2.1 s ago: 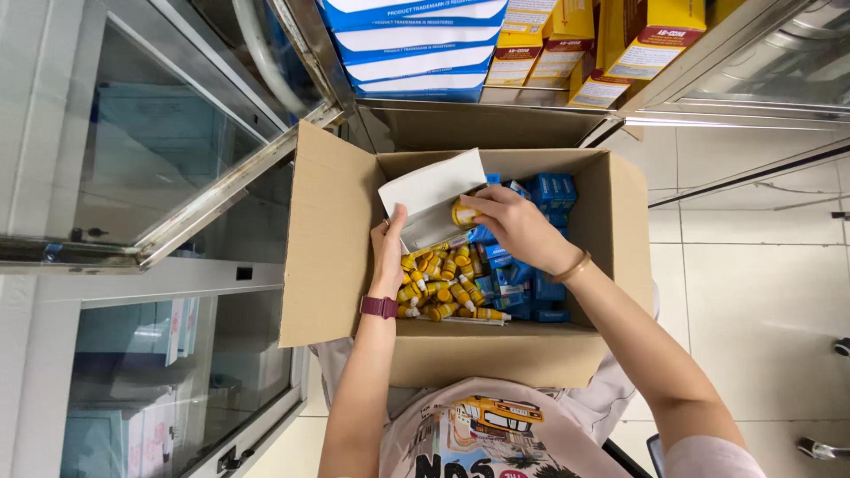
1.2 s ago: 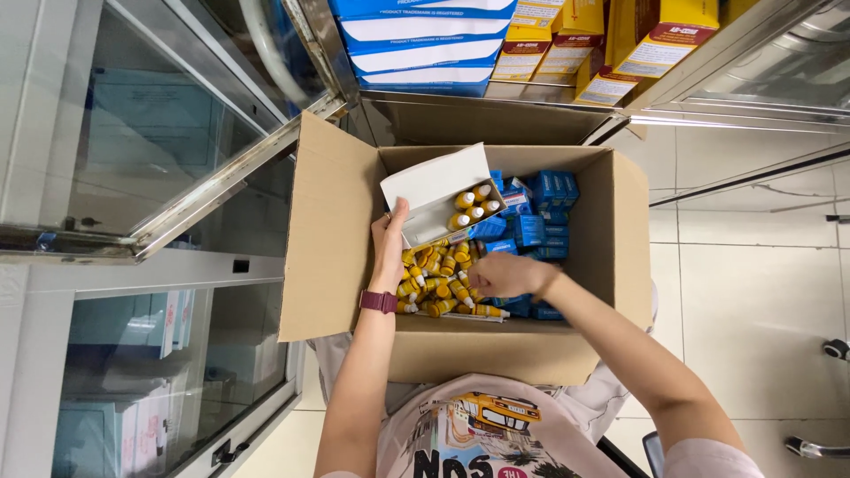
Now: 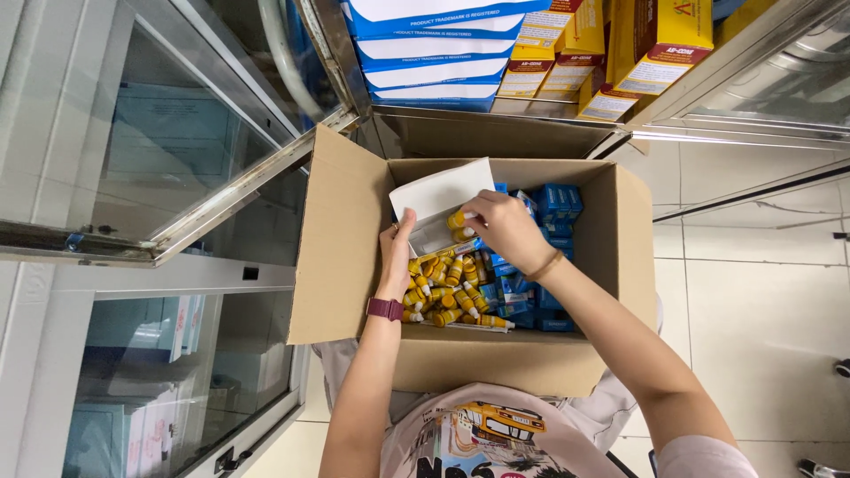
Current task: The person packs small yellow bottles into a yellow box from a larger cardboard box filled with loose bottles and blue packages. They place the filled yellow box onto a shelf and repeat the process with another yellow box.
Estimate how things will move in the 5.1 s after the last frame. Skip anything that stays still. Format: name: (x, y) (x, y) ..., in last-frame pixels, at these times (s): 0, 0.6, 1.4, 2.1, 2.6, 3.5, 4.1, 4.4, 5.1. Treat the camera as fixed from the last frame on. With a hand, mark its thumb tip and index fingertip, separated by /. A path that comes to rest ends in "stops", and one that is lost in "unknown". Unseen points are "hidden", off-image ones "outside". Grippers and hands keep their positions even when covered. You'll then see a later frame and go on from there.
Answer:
small yellow bottle: hidden hidden (450, 284) (439, 223) stops
right hand: (467, 219)/(466, 213) (465, 307)/(466, 304) (460, 291)/(448, 273) (442, 222)/(440, 213) (470, 321)/(493, 309) (482, 285)/(489, 281) (461, 231)/(455, 228) (443, 273)/(454, 268) (457, 306)/(447, 285)

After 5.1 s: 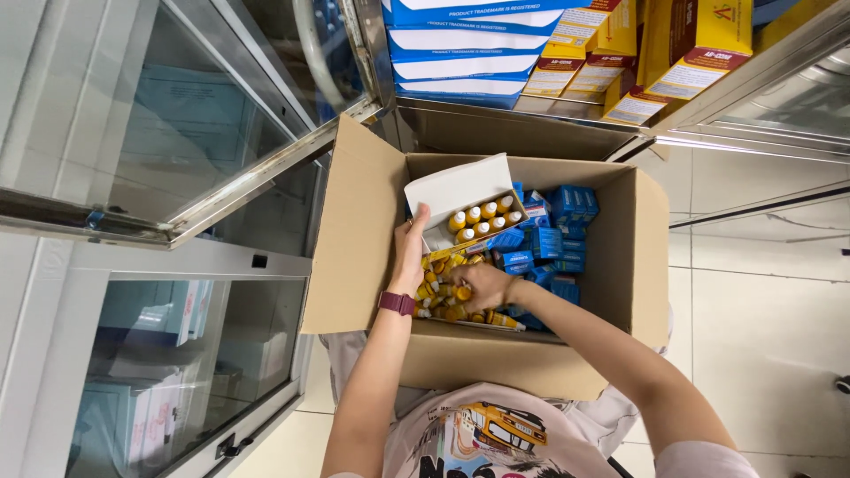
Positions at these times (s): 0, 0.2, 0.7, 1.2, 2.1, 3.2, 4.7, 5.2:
small yellow bottle: (462, 292) (463, 293) (448, 233) (441, 228) (443, 228) (440, 227) hidden (441, 227)
small yellow bottle: hidden hidden hidden hidden hidden hidden (449, 232) (426, 234)
right hand: (466, 307)/(456, 285) (474, 315)/(464, 295) (457, 237)/(456, 228) (453, 244)/(451, 241) (493, 321)/(464, 303) (464, 240)/(446, 231) (465, 237)/(458, 226) (441, 253)/(443, 249)

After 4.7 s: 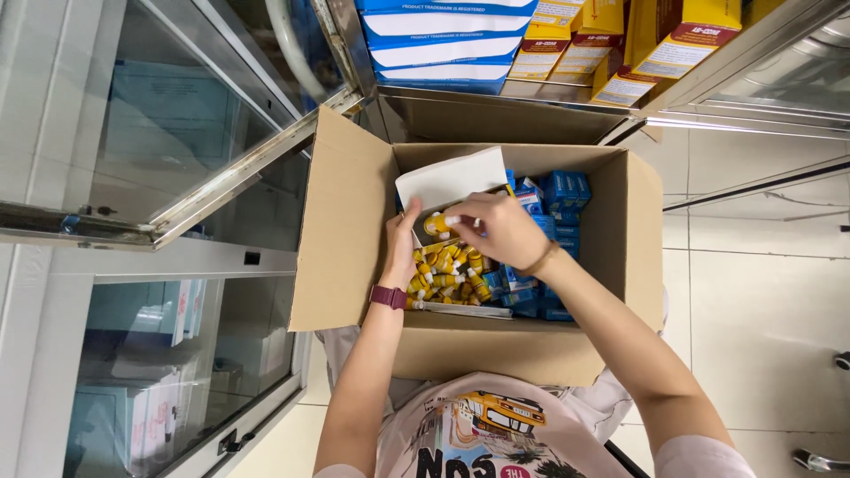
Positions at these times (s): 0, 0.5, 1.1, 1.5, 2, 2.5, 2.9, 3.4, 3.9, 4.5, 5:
yellow carton with white interior: (452, 197) (454, 196) (458, 206) (455, 202) (459, 202) (475, 217) (608, 247) (630, 260) (636, 270) (642, 271) (634, 273)
small yellow bottle: hidden hidden (474, 222) (473, 220) (481, 228) (489, 235) (611, 269) (631, 278) hidden hidden hidden
small yellow bottle: hidden (465, 206) (466, 209) (465, 206) (474, 213) (484, 220) (611, 250) (635, 259) hidden hidden hidden
small yellow bottle: hidden hidden (450, 215) (449, 211) (458, 218) (466, 225) (590, 246) (615, 253) hidden hidden hidden
small yellow bottle: hidden hidden (458, 228) (457, 226) (464, 233) (471, 240) (588, 264) (610, 272) hidden hidden hidden
small yellow bottle: hidden (433, 218) (434, 221) (433, 218) (442, 223) (450, 228) (568, 242) (595, 247) hidden hidden hidden
small yellow bottle: hidden hidden (441, 235) (440, 233) (447, 238) (454, 244) (567, 260) (589, 266) hidden hidden hidden
small yellow bottle: (440, 223) (419, 226) (420, 229) (419, 225) (421, 228) (434, 231) (549, 238) (576, 241) hidden hidden hidden
small yellow bottle: hidden hidden hidden (467, 267) (430, 239) (437, 246) (548, 256) (571, 259) hidden hidden hidden
left hand: (414, 201)/(429, 206) (412, 201)/(427, 206) (412, 202)/(427, 205) (412, 199)/(428, 204) (416, 205)/(428, 211) (429, 207)/(440, 205) (559, 214)/(562, 226) (550, 213)/(573, 213) (579, 246)/(592, 217) (588, 276)/(603, 234) (577, 259)/(591, 232)
right hand: (457, 228)/(449, 217) (433, 244)/(435, 241) (467, 281)/(477, 275) (471, 274)/(471, 272) (432, 243)/(434, 235) (591, 211)/(590, 197) (689, 263)/(662, 236) (688, 267)/(681, 251) (720, 287)/(688, 277) (661, 305)/(675, 286) (655, 314)/(667, 287)

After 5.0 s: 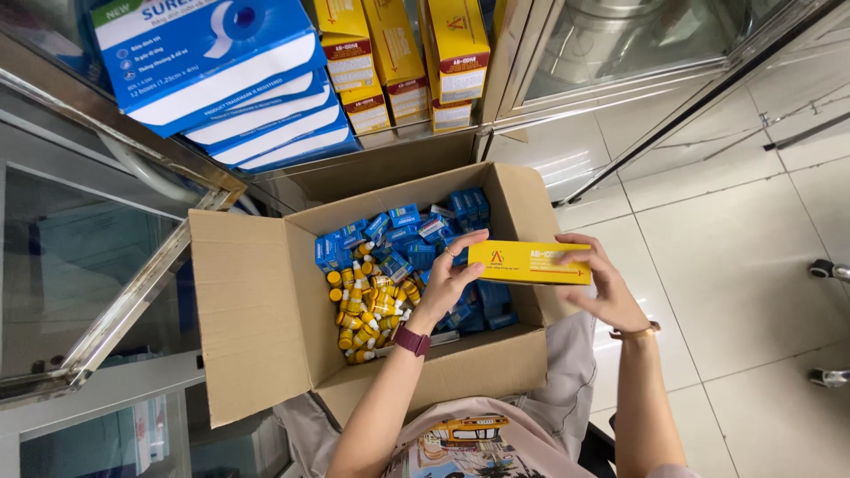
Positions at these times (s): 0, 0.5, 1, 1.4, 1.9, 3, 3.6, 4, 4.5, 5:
yellow carton with white interior: (530, 263) (526, 255) (534, 253) (536, 254) (533, 243) (411, 71) stops
yellow carton with white interior: (398, 61) (398, 61) (398, 61) (404, 45) (415, 55) (336, 305) (348, 272) (395, 269) (396, 288) (396, 287)
left hand: (482, 265)/(486, 237) (437, 183)/(422, 153) (407, 133)/(413, 88) (418, 98)/(412, 67) (431, 100)/(411, 85) (341, 325)/(316, 307) (377, 314)/(352, 299) (453, 337)/(429, 324) (383, 287)/(346, 267) (392, 317)/(342, 278)
right hand: (561, 295)/(561, 267) (555, 288)/(560, 247) (563, 287)/(574, 248) (562, 288)/(576, 251) (556, 280)/(578, 243) (403, 128)/(428, 92) (407, 202)/(419, 168) (410, 280)/(415, 230) (414, 295)/(401, 253) (439, 252)/(422, 225)

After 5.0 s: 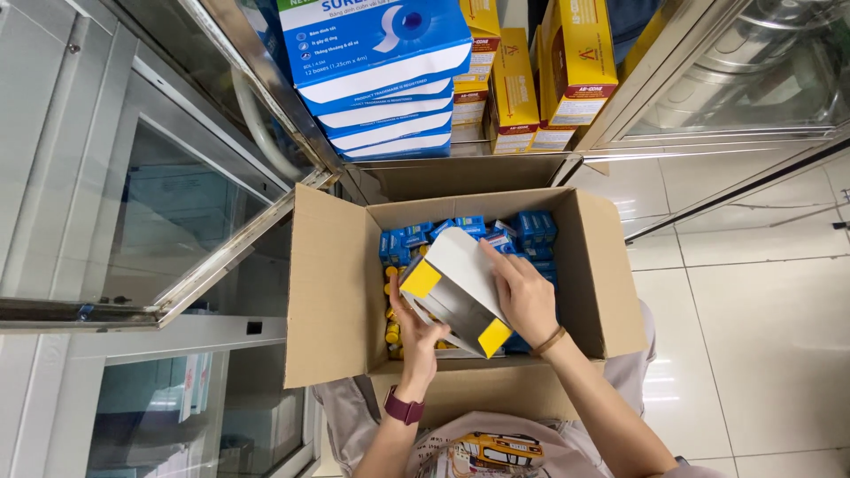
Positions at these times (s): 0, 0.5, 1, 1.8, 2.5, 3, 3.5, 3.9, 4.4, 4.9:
yellow carton with white interior: (456, 297) (457, 310) (460, 303) (473, 284) (465, 279) (474, 278) (479, 286) (458, 259) (461, 264) (442, 247)
left hand: (439, 325)/(395, 278) (436, 308)/(398, 284) (419, 298)/(417, 275) (413, 283)/(421, 268) (421, 291)/(417, 278) (418, 287)/(423, 276) (439, 297)/(443, 282) (413, 265)/(422, 268) (427, 278)/(425, 273) (403, 265)/(409, 264)
right hand: (497, 271)/(485, 242) (483, 329)/(471, 258) (497, 312)/(472, 249) (521, 274)/(527, 234) (515, 275)/(510, 261) (534, 253)/(516, 242) (534, 247)/(511, 242) (523, 234)/(498, 226) (520, 229)/(498, 224) (461, 307)/(467, 310)

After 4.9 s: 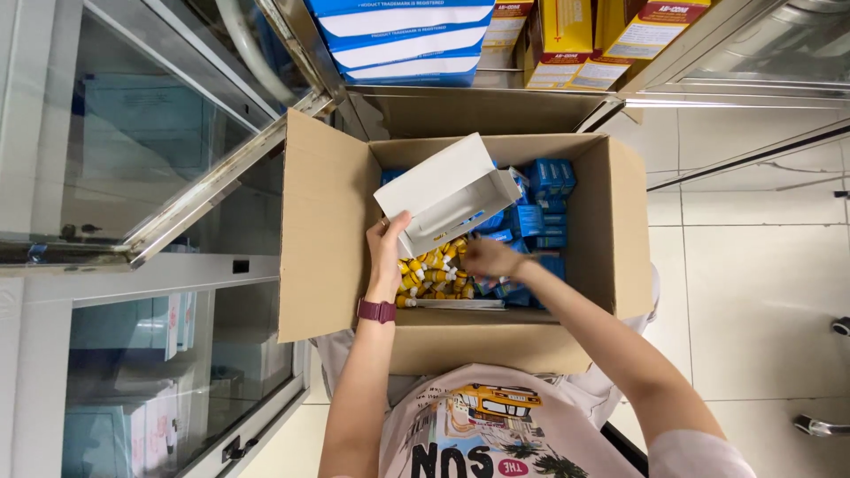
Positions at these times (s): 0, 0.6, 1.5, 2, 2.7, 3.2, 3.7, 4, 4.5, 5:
small yellow bottle: hidden hidden hidden hidden hidden (472, 256) (511, 189) (473, 181) (468, 183) (464, 179)
right hand: (461, 264)/(465, 267) (434, 286)/(434, 269) (476, 186)/(483, 187) (456, 261)/(463, 251) (450, 256)/(442, 249) (479, 271)/(475, 251) (509, 204)/(514, 183) (482, 188)/(481, 170) (480, 179)/(483, 171) (437, 269)/(440, 257)

